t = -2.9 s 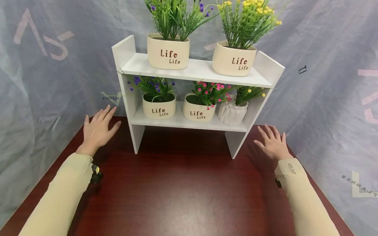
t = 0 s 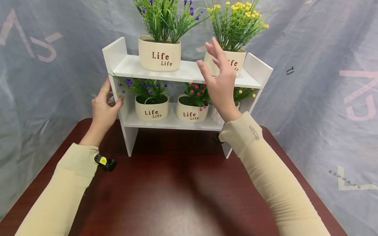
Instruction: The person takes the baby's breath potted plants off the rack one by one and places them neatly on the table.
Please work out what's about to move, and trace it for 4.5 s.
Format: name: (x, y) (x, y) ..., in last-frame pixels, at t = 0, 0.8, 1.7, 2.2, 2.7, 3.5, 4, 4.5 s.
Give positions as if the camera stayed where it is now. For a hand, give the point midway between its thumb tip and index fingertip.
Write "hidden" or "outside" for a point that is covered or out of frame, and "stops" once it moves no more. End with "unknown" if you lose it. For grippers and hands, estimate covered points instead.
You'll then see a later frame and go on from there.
purple baby's breath in cream Life pot: (160, 43) (160, 43) (160, 43) (160, 43) (161, 44) (161, 45) (160, 47) (162, 50)
right hand: (207, 48) (198, 45) (180, 45) (175, 46) (172, 48) (169, 54) (171, 56) (171, 62)

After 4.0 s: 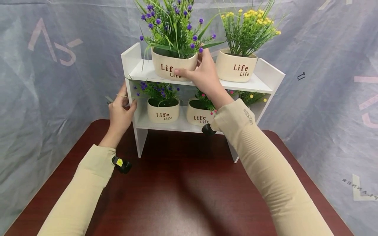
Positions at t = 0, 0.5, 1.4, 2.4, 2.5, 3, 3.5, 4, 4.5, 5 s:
purple baby's breath in cream Life pot: (175, 52) (177, 55) (166, 87) (162, 118) (161, 122) (160, 134) (159, 141) (157, 148) (157, 153) (157, 158)
right hand: (185, 60) (186, 66) (176, 103) (172, 133) (171, 135) (167, 136) (165, 145) (164, 153) (164, 157) (164, 160)

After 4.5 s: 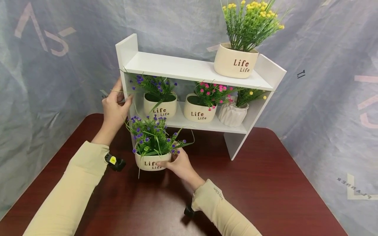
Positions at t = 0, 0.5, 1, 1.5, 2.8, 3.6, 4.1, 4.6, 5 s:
purple baby's breath in cream Life pot: (153, 149) (153, 155) (153, 158) (152, 159) (152, 161) stops
right hand: (160, 154) (160, 157) (159, 158) (160, 170) (160, 161) (173, 157) (176, 153) (179, 146) (184, 142)

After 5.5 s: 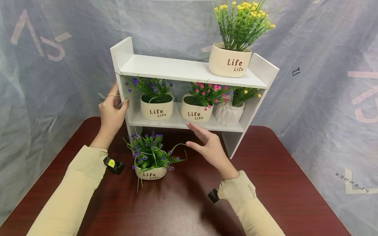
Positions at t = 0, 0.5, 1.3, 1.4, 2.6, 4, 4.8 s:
left hand: (123, 88) (124, 88) (124, 88) (123, 88) (124, 89) (119, 88) (125, 36)
right hand: (188, 133) (201, 122) (247, 108) (253, 108) (268, 92) (269, 85) (268, 86)

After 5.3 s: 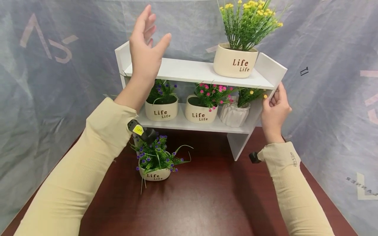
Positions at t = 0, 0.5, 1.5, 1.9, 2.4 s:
left hand: (159, 20) (186, 26) (210, 48) (218, 49) (223, 48)

